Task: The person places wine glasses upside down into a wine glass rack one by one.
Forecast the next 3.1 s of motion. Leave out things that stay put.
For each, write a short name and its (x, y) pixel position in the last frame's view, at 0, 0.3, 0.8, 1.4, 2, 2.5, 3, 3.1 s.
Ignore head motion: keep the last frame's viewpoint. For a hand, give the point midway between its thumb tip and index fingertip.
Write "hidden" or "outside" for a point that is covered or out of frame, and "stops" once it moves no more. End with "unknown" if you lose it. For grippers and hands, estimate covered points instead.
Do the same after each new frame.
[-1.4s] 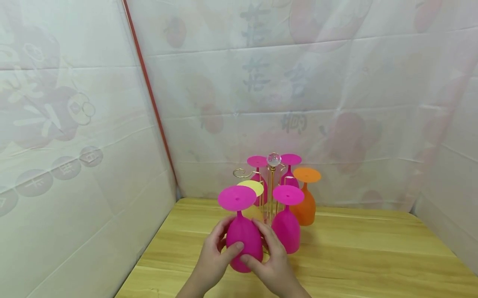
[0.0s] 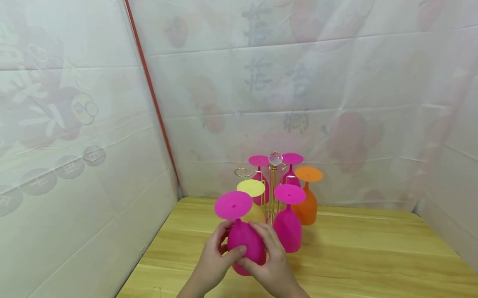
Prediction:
pink plastic wine glass: (243, 238) (243, 239) (241, 239) (234, 230) (218, 211) (216, 198) (221, 193) hidden
left hand: (245, 234) (246, 234) (245, 234) (235, 225) (219, 208) (217, 195) (224, 191) unknown
right hand: (246, 244) (246, 245) (245, 246) (257, 238) (295, 222) stops

